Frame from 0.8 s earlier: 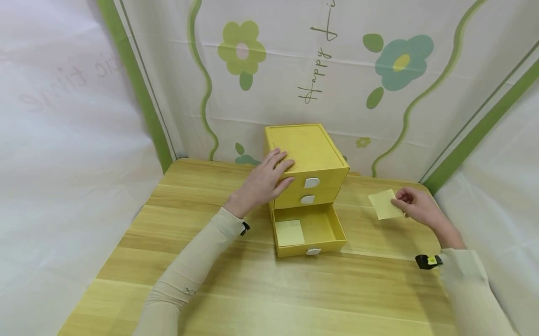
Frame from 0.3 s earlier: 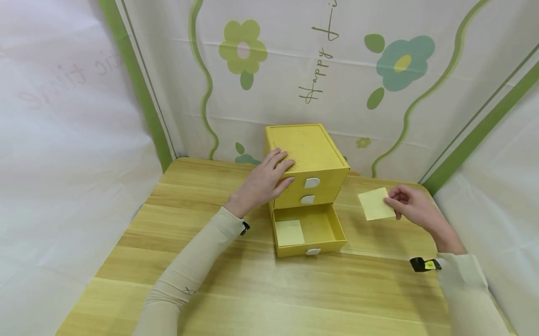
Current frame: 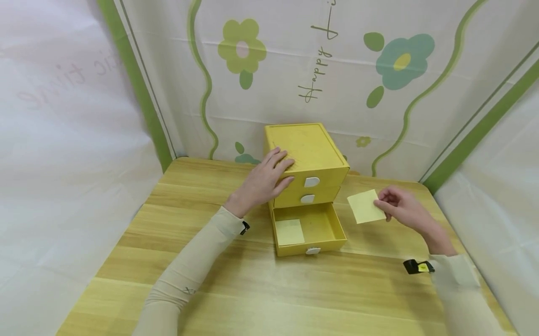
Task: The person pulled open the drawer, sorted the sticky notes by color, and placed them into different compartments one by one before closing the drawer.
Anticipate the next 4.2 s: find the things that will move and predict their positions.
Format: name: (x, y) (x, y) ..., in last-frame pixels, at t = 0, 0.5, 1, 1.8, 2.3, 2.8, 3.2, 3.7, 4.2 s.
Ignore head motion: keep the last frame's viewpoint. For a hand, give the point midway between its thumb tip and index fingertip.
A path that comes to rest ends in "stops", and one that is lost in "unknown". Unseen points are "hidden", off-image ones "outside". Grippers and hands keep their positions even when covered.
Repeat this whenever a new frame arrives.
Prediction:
yellow sticky note pad: (366, 206) (350, 209) (329, 217) (314, 224) stops
right hand: (379, 204) (362, 207) (337, 213) (322, 219) (321, 221) (320, 218) (322, 224) (320, 218) (320, 218)

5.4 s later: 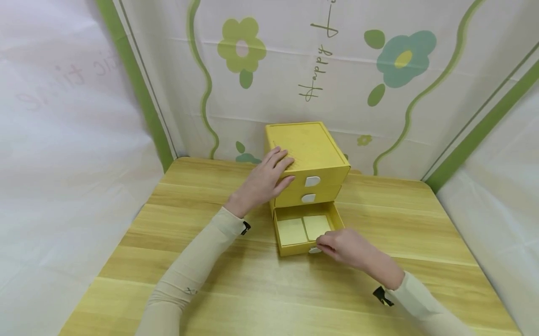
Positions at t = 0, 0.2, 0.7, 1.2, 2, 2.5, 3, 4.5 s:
yellow drawer with white handle: (311, 231) (311, 230) (311, 230) (312, 230) (311, 228) (309, 226) (308, 221) (301, 213)
right hand: (320, 251) (320, 253) (321, 254) (321, 253) (323, 249) (320, 244) (317, 237) (307, 217)

